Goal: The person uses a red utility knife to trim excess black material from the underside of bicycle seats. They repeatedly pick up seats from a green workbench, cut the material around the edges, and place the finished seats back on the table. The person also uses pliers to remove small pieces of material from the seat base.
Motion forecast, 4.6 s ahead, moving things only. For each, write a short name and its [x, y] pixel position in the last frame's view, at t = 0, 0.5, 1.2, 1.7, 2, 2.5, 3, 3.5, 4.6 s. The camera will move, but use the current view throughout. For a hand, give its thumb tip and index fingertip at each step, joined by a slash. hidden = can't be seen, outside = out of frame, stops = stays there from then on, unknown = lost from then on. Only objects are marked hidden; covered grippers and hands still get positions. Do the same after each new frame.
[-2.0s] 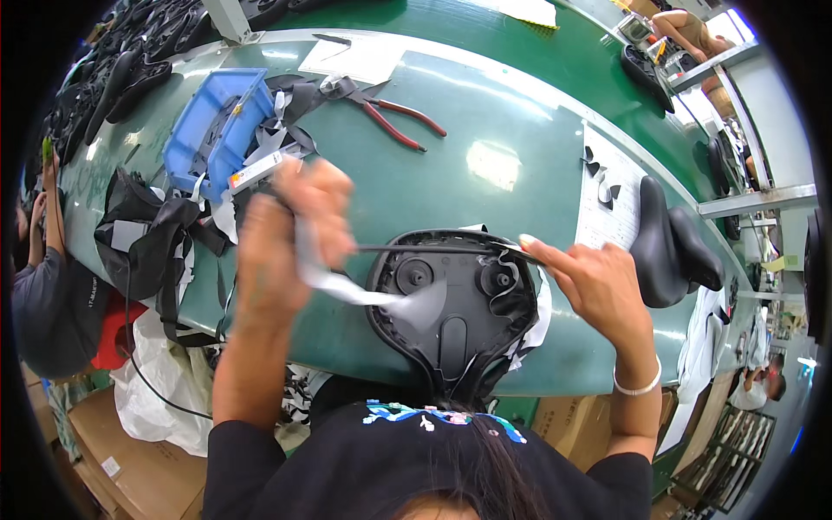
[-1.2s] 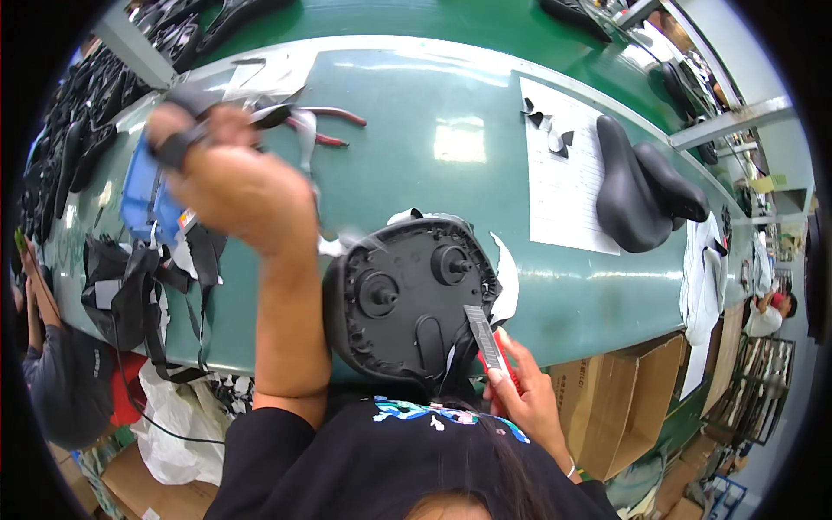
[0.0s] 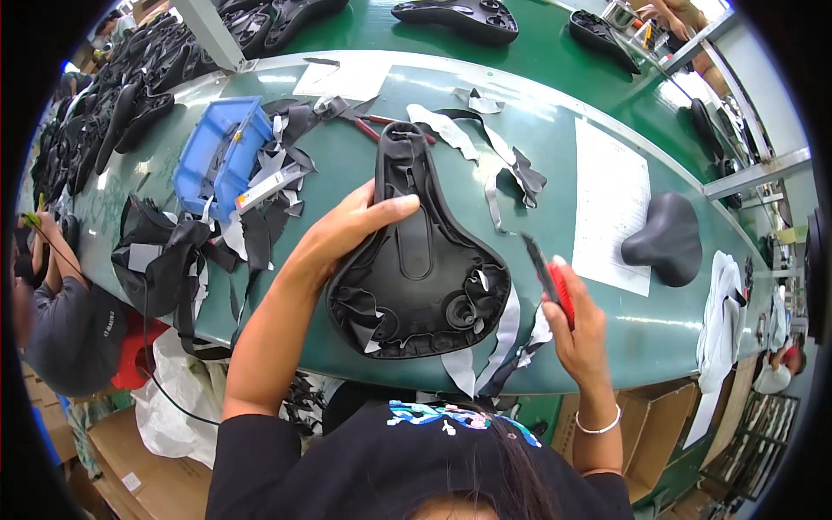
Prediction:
red utility knife: [551, 283] [507, 317] [586, 236] [497, 278] [523, 289] [491, 320] [494, 239] [480, 345] [481, 309]
black bicycle seat: [416, 266] [421, 267] [412, 289] [412, 289] [412, 289] [405, 284] [391, 222] [386, 283] outside
black and white material strip: hidden hidden [518, 248] [446, 220] [398, 158] [423, 197] stops
left hand: [418, 199]/[420, 191] [416, 199]/[405, 199] [399, 261]/[377, 216] [469, 220]/[454, 244] [418, 145]/[426, 156] [395, 223]/[374, 232] [381, 201]/[365, 170] [377, 299]/[326, 264] [398, 194]/[396, 220]
right hand: [536, 306]/[556, 262] [507, 348]/[518, 301] [551, 253]/[568, 215] [517, 315]/[511, 267] [528, 317]/[533, 272] [507, 362]/[502, 318] [510, 285]/[506, 239] [480, 369]/[494, 325] [501, 349]/[492, 302]

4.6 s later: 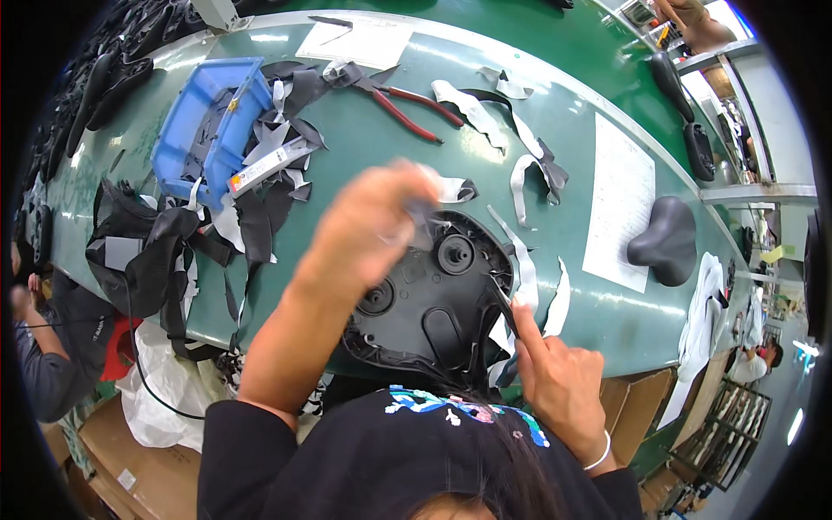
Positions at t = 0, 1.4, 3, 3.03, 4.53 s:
red utility knife: [507, 309] [609, 152] [534, 249] [540, 250] [510, 296]
black bicycle seat with green sticker: [659, 66] [659, 66] [484, 250] [483, 252] [476, 328]
left hand: [440, 190]/[435, 218] [461, 85]/[460, 94] [480, 166]/[468, 156] [477, 168]/[466, 156] [483, 210]/[477, 235]
right hand: [524, 349]/[519, 304] [585, 153]/[610, 131] [556, 274]/[546, 242] [558, 278]/[546, 244] [522, 327]/[525, 287]

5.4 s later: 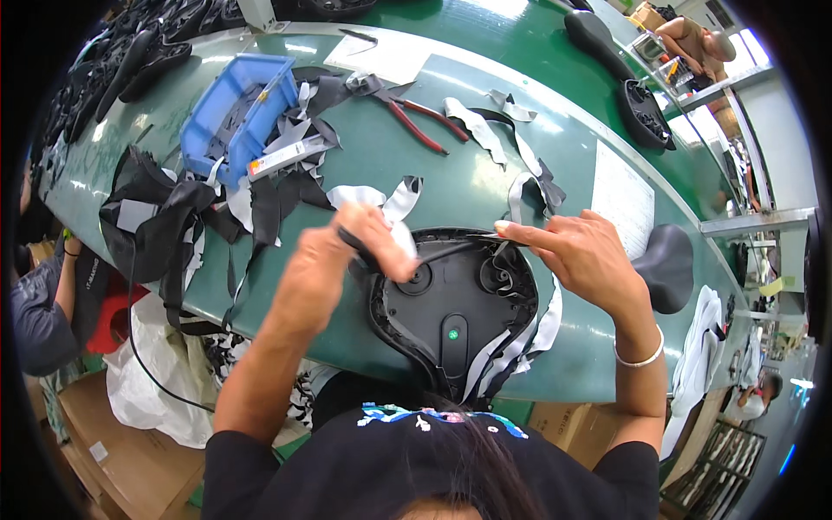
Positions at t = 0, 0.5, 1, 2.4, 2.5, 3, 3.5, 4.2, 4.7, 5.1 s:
red utility knife: [494, 237] [548, 299] [555, 349] [592, 56] [608, 76] [593, 53] [535, 175] [535, 283] [547, 290] [579, 253]
black bicycle seat: [595, 39] [595, 39] [595, 39] [595, 39] [595, 39] [576, 33] [547, 103] [448, 244] [421, 291] [434, 265]
black and white material strip: [390, 250] [499, 260] [434, 148] hidden hidden hidden hidden hidden hidden hidden
left hand: [333, 212]/[384, 256] [493, 263]/[486, 247] [474, 210]/[461, 187] [506, 205]/[501, 213] [510, 202]/[503, 209] [512, 218]/[504, 222] [471, 121]/[482, 130] [462, 175]/[450, 174] [388, 247]/[372, 228] [434, 278]/[417, 227]
right hand: [547, 251]/[513, 227] [563, 323]/[553, 285] [539, 360]/[558, 329] [596, 43]/[600, 49] [617, 64]/[619, 69] [593, 40]/[599, 44] [555, 173]/[550, 148] [543, 313]/[539, 270] [521, 308]/[555, 268] [549, 262]/[568, 231]

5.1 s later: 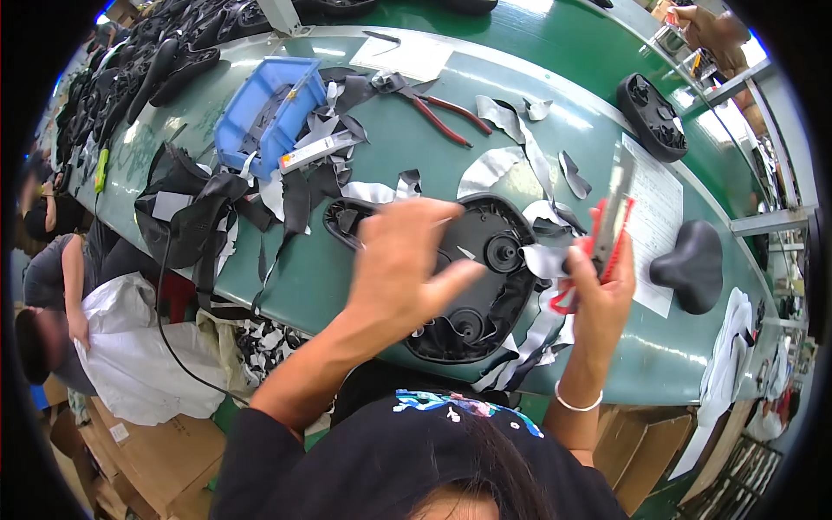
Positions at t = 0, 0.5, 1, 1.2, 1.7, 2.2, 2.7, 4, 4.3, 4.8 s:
red utility knife: [603, 240] [543, 270] [546, 234] [539, 293] [541, 298] [549, 288] [540, 268] [540, 286] [528, 350] [561, 261]
black and white material strip: [546, 260] [485, 249] [506, 190] [495, 151] [441, 167] stops
long black material strip: hidden hidden hidden hidden [457, 189] [381, 188] [470, 237] [494, 241] [503, 234] [374, 204]
left hand: [456, 264]/[438, 212] [514, 245]/[501, 240] [521, 176]/[500, 169] [502, 157]/[467, 162] [425, 105]/[441, 133] [280, 99]/[308, 181] [517, 176]/[493, 208] [513, 272]/[494, 272] [511, 217]/[497, 241] [335, 183]/[313, 157]
right hand: [573, 248]/[591, 218] [559, 305]/[558, 259] [557, 275]/[558, 230] [551, 311]/[550, 266] [560, 317]/[552, 275] [570, 311]/[551, 274] [568, 304]/[552, 260] [557, 327]/[555, 280] [533, 380]/[543, 334] [525, 288]/[563, 247]

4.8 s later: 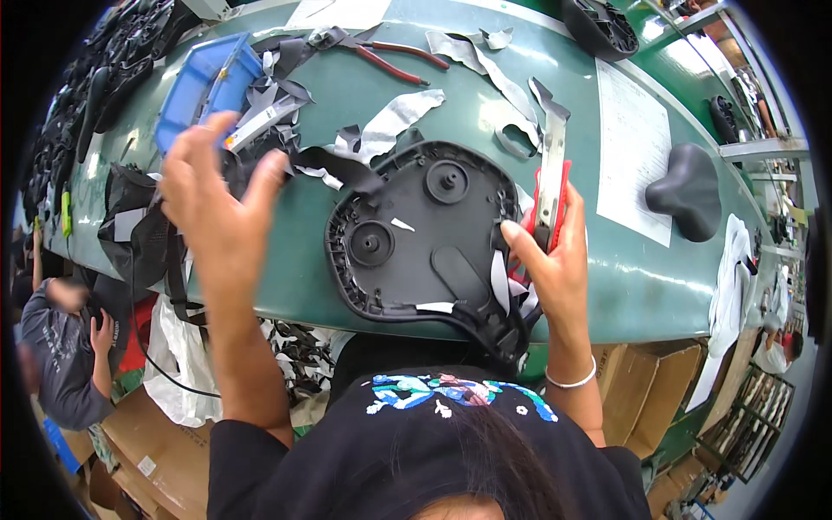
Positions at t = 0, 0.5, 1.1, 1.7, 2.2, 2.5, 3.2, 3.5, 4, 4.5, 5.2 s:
red utility knife: [549, 195] [552, 282] [540, 338] [669, 162] [595, 53] [561, 17] [574, 254] [534, 184] [524, 291] [583, 184] [519, 269]
black bicycle seat: [426, 247] [426, 247] [426, 247] [589, 143] [646, 128] stops
black bicycle seat with green sticker: [599, 26] [599, 26] [599, 26] [599, 26] [599, 26] outside [464, 167] [452, 171] [408, 222] [437, 240] [437, 240]
long black material strip: [325, 165] [297, 159] [297, 159] [297, 159] hidden hidden hidden hidden hidden hidden hidden
black and white material strip: hidden hidden hidden hidden hidden hidden hidden hidden hidden [532, 198] [386, 126]
left hand: [273, 152]/[244, 129] [497, 253]/[469, 264] [432, 218]/[434, 232] [436, 155]/[425, 144] [505, 279]/[501, 279] [469, 109]/[492, 144] [419, 105]/[421, 111] [443, 105]/[434, 108] [367, 174]/[369, 157] [404, 219]/[374, 162] [418, 102]/[441, 130]
right hand: [512, 230]/[549, 180] [548, 302]/[566, 255] [543, 353]/[555, 310] [637, 165]/[644, 161] [584, 38]/[583, 35] [548, 3]/[553, 5] [558, 266]/[558, 238] [572, 221]/[556, 177] [526, 318]/[544, 272] [554, 208]/[571, 160] [526, 308]/[532, 255]

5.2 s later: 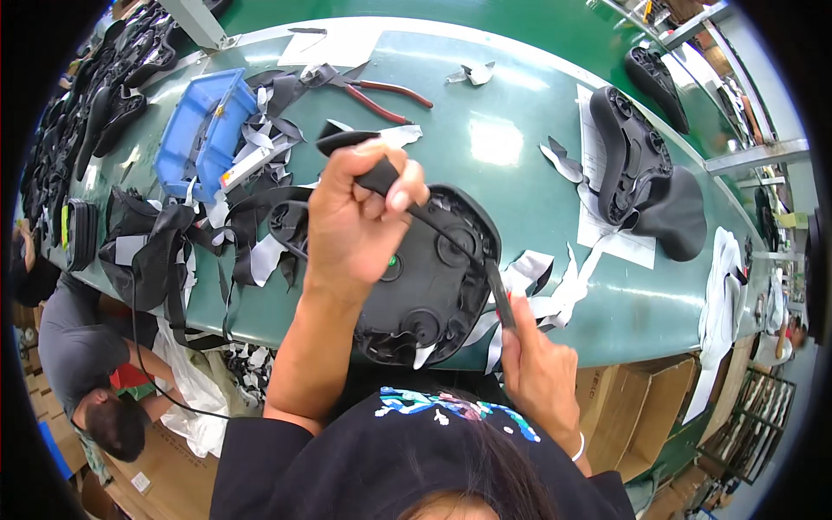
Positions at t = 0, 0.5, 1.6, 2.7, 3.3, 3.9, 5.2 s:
red utility knife: [502, 299] [505, 273] [560, 218] [640, 243] [578, 18] [584, 55] [535, 254]
black bicycle seat with green sticker: [416, 279] [416, 279] [457, 225] [373, 219] [380, 5] stops
black bicycle seat with green sticker: [655, 84] [655, 84] [655, 84] [655, 84] [629, 34] outside [385, 283]
black and white material strip: [374, 169] [392, 106] stops
left hand: [401, 151]/[421, 177] [383, 109]/[392, 121] [437, 231]/[421, 205] [337, 186]/[358, 172] [514, 156]/[511, 153] [466, 85]/[485, 101] [328, 201]/[326, 189]
right hand: [509, 335]/[514, 285] [529, 293]/[517, 245] [570, 253]/[565, 207] [604, 247]/[619, 245] [561, 6]/[578, 9] [572, 41]/[566, 45] [510, 284]/[531, 234]

